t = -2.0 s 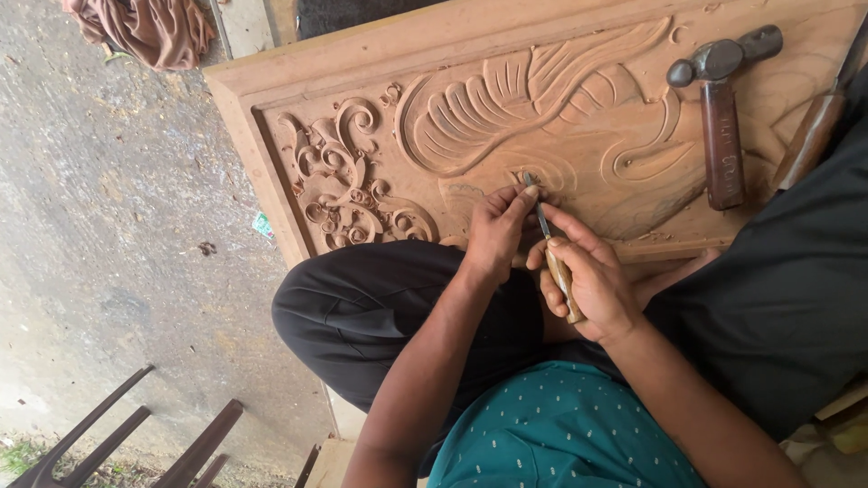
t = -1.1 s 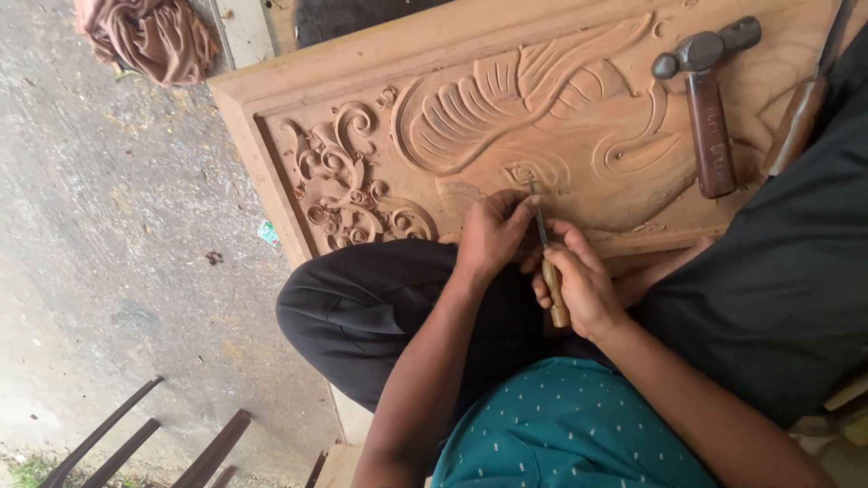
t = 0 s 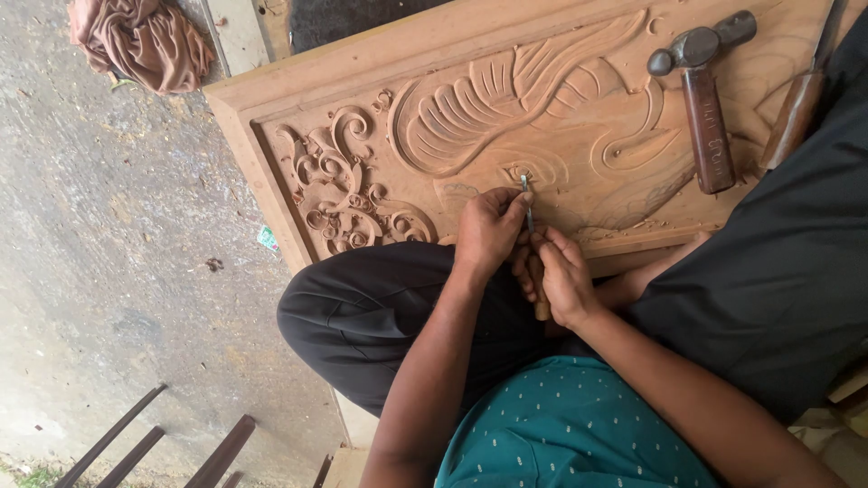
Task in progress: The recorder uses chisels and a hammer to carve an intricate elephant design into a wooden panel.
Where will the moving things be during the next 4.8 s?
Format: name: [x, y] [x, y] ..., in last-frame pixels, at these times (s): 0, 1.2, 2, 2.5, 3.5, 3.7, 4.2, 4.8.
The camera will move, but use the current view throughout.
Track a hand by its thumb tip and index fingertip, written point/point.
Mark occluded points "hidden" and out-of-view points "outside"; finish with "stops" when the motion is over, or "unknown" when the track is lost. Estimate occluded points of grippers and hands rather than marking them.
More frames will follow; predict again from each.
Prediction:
small chisel with light wooden handle: [533, 247] [525, 246] [524, 245] [527, 248] [531, 253] [531, 254] [579, 238] [594, 211]
left hand: [529, 194]/[530, 201] [524, 193]/[522, 201] [525, 194]/[526, 199] [525, 193]/[528, 198] [526, 191]/[530, 206] [526, 192]/[530, 207] [520, 220]/[502, 176] [533, 224]/[526, 199]
right hand: [539, 237]/[524, 247] [531, 230]/[515, 248] [532, 231]/[515, 243] [533, 234]/[520, 240] [536, 232]/[528, 241] [535, 232]/[529, 241] [576, 237]/[560, 231] [601, 225]/[589, 191]

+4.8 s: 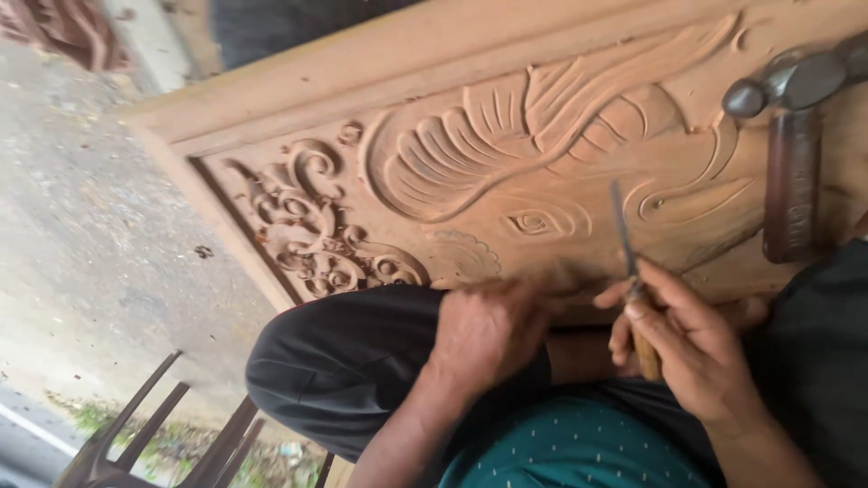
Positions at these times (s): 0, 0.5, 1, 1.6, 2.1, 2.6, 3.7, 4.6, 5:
small chisel with light wooden handle: [635, 282] [593, 287] [584, 294] [647, 296] [650, 263] [685, 278] [575, 274] [596, 284] [613, 260]
left hand: [554, 306]/[546, 270] [550, 239]/[561, 234] [546, 240]/[558, 239] [552, 310]/[516, 243] [596, 349]/[590, 323] [590, 357]/[599, 320] [536, 245]/[421, 188] [540, 233]/[422, 183] [544, 230]/[426, 182]
right hand: [643, 303]/[630, 252] [599, 319]/[590, 263] [583, 326]/[577, 273] [650, 321]/[645, 278] [658, 285]/[647, 246] [688, 291]/[667, 272] [595, 279]/[568, 257] [602, 299]/[594, 270] [621, 272]/[604, 245]

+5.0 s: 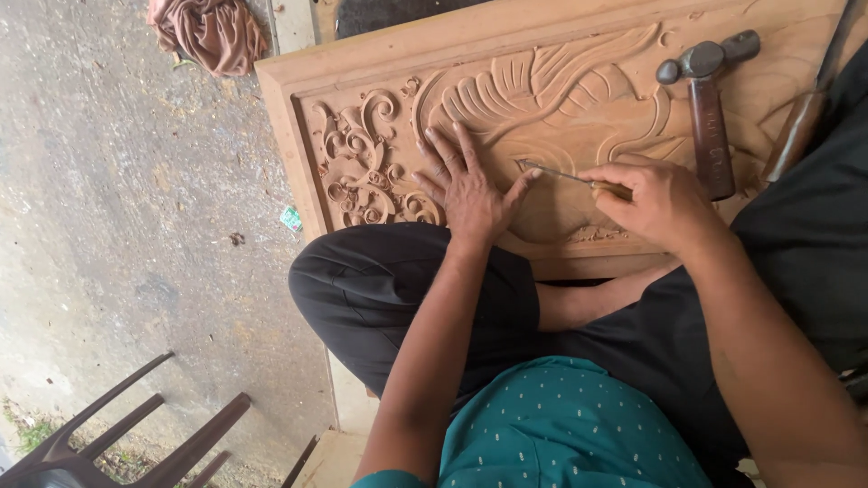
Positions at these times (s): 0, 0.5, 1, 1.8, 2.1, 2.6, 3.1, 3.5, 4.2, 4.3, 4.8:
small chisel with light wooden handle: [593, 183] [631, 191] [642, 227] [585, 228] [577, 230] [579, 226] [587, 229] [585, 232] [646, 209] [658, 197] [724, 222]
left hand: [540, 174]/[453, 125] [540, 196]/[481, 130] [585, 279]/[582, 247] [563, 201]/[577, 200] [562, 199]/[578, 198] [563, 201]/[579, 202] [568, 204]/[582, 206] [565, 205]/[581, 207] [586, 261]/[575, 197] [604, 306]/[617, 266] [590, 257]/[599, 217]
right hand: [598, 192]/[586, 171] [640, 213]/[630, 189] [658, 236]/[642, 224] [588, 248]/[581, 211] [573, 245]/[570, 206] [573, 247]/[569, 209] [585, 252]/[578, 213] [585, 253]/[577, 213] [652, 224]/[648, 193] [666, 215]/[664, 181] [722, 231]/[698, 216]

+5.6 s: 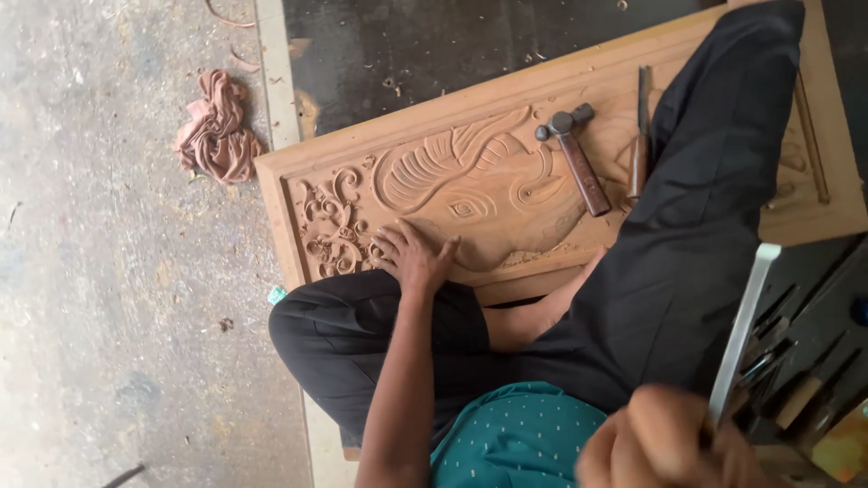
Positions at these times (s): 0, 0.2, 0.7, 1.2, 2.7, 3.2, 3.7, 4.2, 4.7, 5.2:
small chisel with light wooden handle: [719, 400] [682, 445] [575, 257] [567, 255] hidden hidden hidden hidden [518, 248] [542, 206]
large chisel with brown wooden handle: [642, 133] [642, 133] [642, 133] [642, 133] [811, 262] hidden hidden hidden hidden hidden
carved wooden elephant panel: [542, 194] [542, 194] [542, 194] [542, 194] [542, 194] [542, 194] [542, 194] [542, 194] [473, 161] [500, 143]
left hand: [458, 240]/[394, 221] [460, 243]/[387, 224] [468, 246]/[389, 222] [451, 230]/[376, 202] [533, 309]/[517, 302] [523, 326]/[511, 329] [506, 292]/[495, 289] [300, 238]/[284, 235] [267, 235]/[256, 237] [297, 257]/[286, 264]
right hand: [648, 466]/[633, 447] outside [539, 335]/[571, 317] [538, 263]/[552, 266] [797, 253]/[802, 256] [761, 326]/[791, 333] [788, 317]/[793, 322] [543, 255]/[544, 245] [503, 252]/[512, 242] [532, 216]/[539, 196]

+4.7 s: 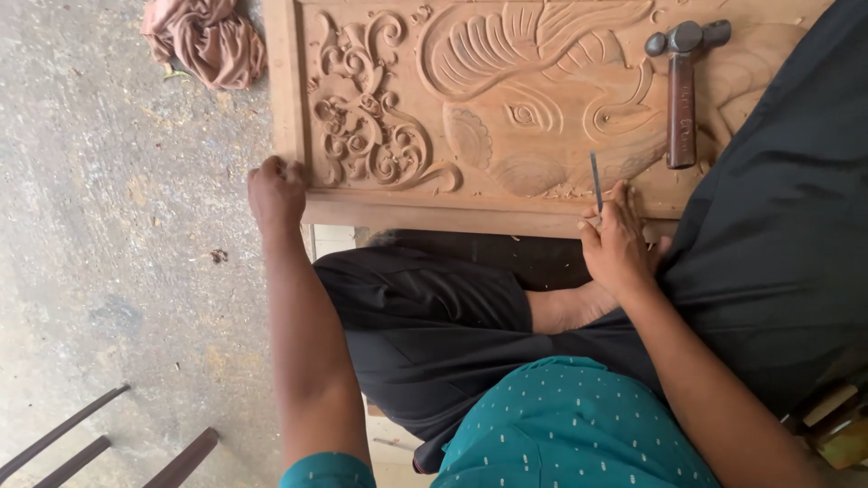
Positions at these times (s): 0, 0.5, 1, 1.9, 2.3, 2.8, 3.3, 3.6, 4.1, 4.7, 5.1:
small chisel with light wooden handle: [601, 221] [641, 179] [649, 170] [658, 157] [662, 160] [685, 171] [658, 245] [704, 248] [807, 362] [778, 297] [771, 297]
carved wooden elephant panel: [608, 111] [638, 92] [641, 94] [608, 103] [584, 107] [589, 101] [601, 114] stops
left hand: [296, 165]/[280, 167] [328, 196]/[312, 202] [445, 237]/[440, 225] [484, 279]/[463, 263] [508, 255]/[519, 210] [529, 258]/[536, 233] [535, 235]/[537, 223] [521, 243]/[524, 234] [500, 230]/[479, 193] [520, 234]/[512, 191] [498, 239]/[489, 200]
right hand: [581, 223]/[594, 213] [622, 186]/[636, 164] [626, 174]/[632, 167] [633, 162]/[634, 160] [643, 168]/[639, 165] [655, 172]/[660, 168] [639, 237]/[637, 233] [681, 246]/[677, 234] [793, 354]/[784, 350] [744, 291]/[765, 291] [778, 374]/[782, 373]

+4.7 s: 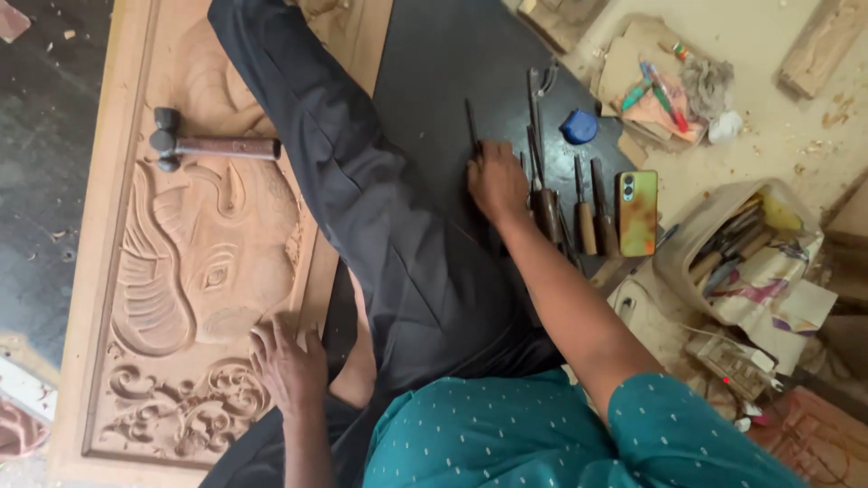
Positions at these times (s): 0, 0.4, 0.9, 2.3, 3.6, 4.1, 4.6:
chisel with dark handle: hidden hidden hidden hidden hidden [435, 214] [353, 383]
left hand: [310, 327]/[271, 314] [303, 347]/[269, 336] [288, 361]/[232, 373] [294, 361]/[238, 372] [291, 355]/[241, 363] [280, 358]/[237, 361] [317, 403]/[303, 379]
right hand: [472, 164]/[483, 147] [561, 175]/[564, 168] [563, 223]/[564, 211] [572, 250]/[580, 240] unknown

